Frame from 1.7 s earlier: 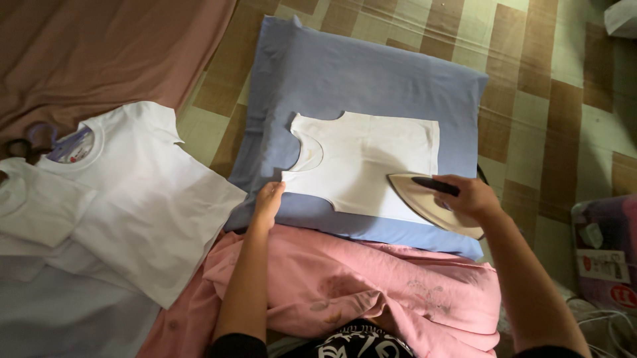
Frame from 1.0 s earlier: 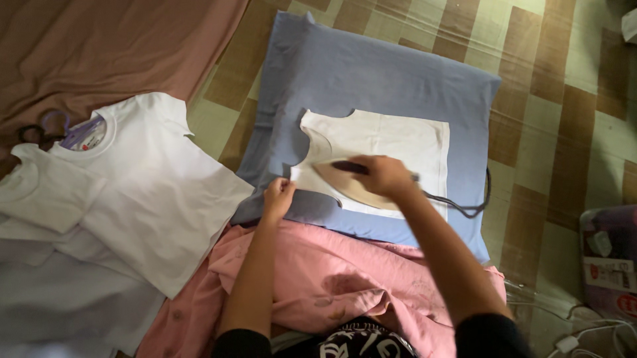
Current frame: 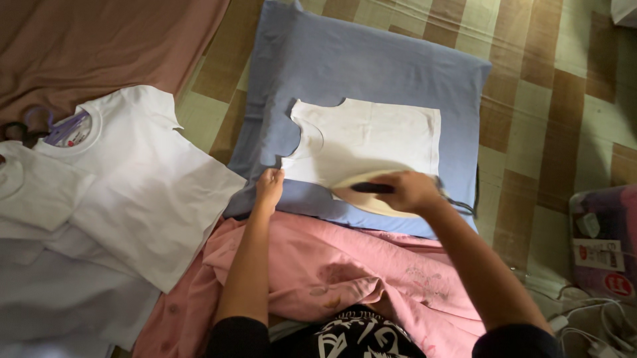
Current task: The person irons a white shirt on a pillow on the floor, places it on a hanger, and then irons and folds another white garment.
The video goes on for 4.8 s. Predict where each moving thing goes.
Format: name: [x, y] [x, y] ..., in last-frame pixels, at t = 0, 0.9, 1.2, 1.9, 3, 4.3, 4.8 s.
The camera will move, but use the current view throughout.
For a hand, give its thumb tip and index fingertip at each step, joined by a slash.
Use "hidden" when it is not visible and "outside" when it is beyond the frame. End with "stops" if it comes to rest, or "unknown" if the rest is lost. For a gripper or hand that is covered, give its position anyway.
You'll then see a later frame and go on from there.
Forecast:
beige clothes iron: [383, 193] [323, 160] [363, 171] [365, 167] [384, 138] [381, 131] [353, 123]
right hand: [377, 198]/[372, 181] [314, 159]/[309, 142] [360, 173]/[352, 156] [362, 161]/[357, 145] [381, 132]/[378, 112] [375, 123]/[370, 109] [350, 114]/[346, 98]

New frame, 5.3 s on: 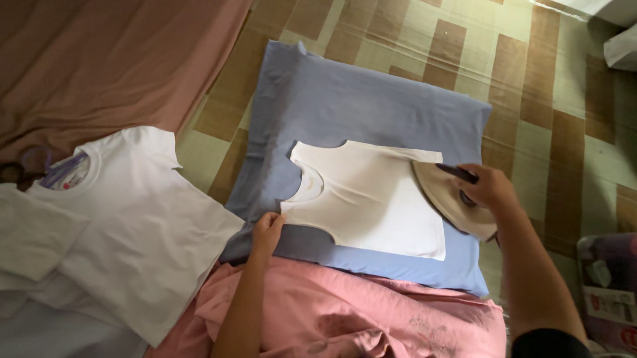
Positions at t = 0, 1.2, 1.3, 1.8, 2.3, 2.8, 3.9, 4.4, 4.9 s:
beige clothes iron: [455, 197] [426, 172] [398, 165] [439, 178] [396, 164] [431, 185] [422, 221] [369, 215] [407, 239]
right hand: [454, 183]/[462, 167] [427, 162]/[426, 149] [401, 156]/[398, 144] [439, 165]/[445, 150] [398, 155]/[396, 143] [429, 173]/[434, 155] [424, 216]/[423, 198] [366, 214]/[362, 195] [406, 238]/[402, 222]

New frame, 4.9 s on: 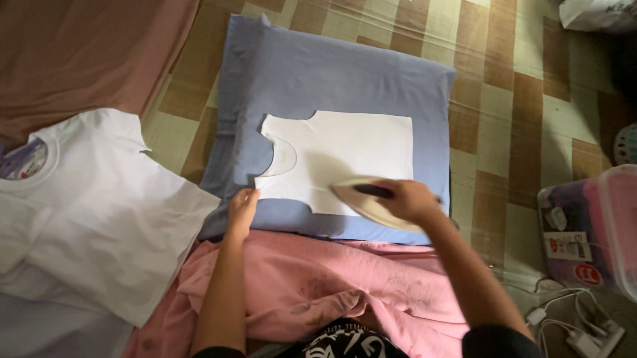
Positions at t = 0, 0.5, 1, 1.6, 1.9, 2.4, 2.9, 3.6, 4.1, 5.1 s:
beige clothes iron: [380, 202] [328, 192] [409, 200] [521, 206] [507, 211] [503, 205] stops
small white sleeveless shirt: [340, 162] [340, 162] [340, 162] [340, 162] [340, 162] [340, 162] [341, 160] [349, 114] [325, 156] [323, 153]
left hand: [258, 191]/[259, 196] [253, 195]/[257, 197] [259, 195]/[258, 198] [250, 199]/[248, 201] [253, 199]/[250, 202] [261, 158]/[246, 150] [270, 122]/[263, 120] [248, 133]/[253, 131] [234, 186]/[238, 184] [241, 180]/[238, 183]
right hand: [379, 201]/[376, 186] [322, 198]/[317, 178] [405, 198]/[398, 180] [528, 212]/[540, 215] [497, 221]/[510, 218] [433, 190]/[449, 181] [411, 128]/[403, 122] [430, 173]/[424, 169] [396, 192]/[399, 183] [484, 212]/[506, 225]

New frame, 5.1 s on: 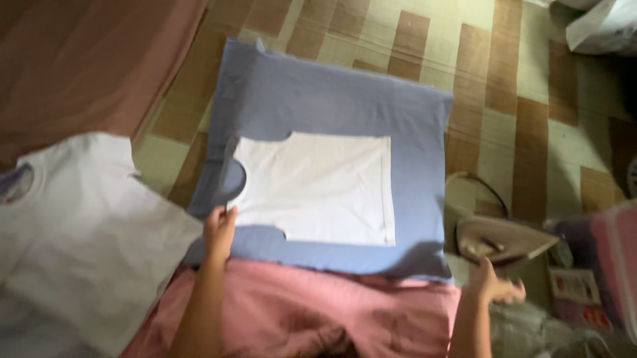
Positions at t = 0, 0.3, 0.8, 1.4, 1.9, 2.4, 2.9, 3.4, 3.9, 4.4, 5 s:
beige clothes iron: [501, 242] [505, 227] [352, 226] [374, 222] [282, 203] [366, 221] [289, 203] [337, 204] [326, 177] [307, 161] [340, 152]
left hand: [235, 210]/[232, 212] [235, 211]/[232, 211] [235, 211]/[236, 211] [234, 208]/[237, 209] [234, 211]/[239, 211] [242, 213]/[240, 215] [238, 214]/[238, 210] [239, 216]/[232, 208] [239, 214]/[241, 216] stops
right hand: [485, 249]/[509, 265] [505, 227]/[520, 233] [344, 225]/[341, 206] [372, 217]/[370, 197] [274, 203]/[276, 188] [367, 219]/[368, 204] [281, 202]/[282, 183] [333, 198]/[327, 181] [322, 169]/[321, 153] [304, 150]/[297, 140] [336, 147]/[333, 136]

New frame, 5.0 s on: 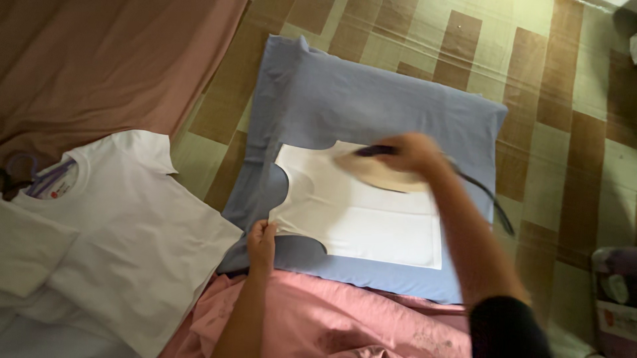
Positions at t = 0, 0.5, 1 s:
beige clothes iron: [385, 167] [381, 165] [431, 165]
right hand: [381, 162]/[378, 149] [379, 157]/[375, 147] [430, 156]/[430, 144]

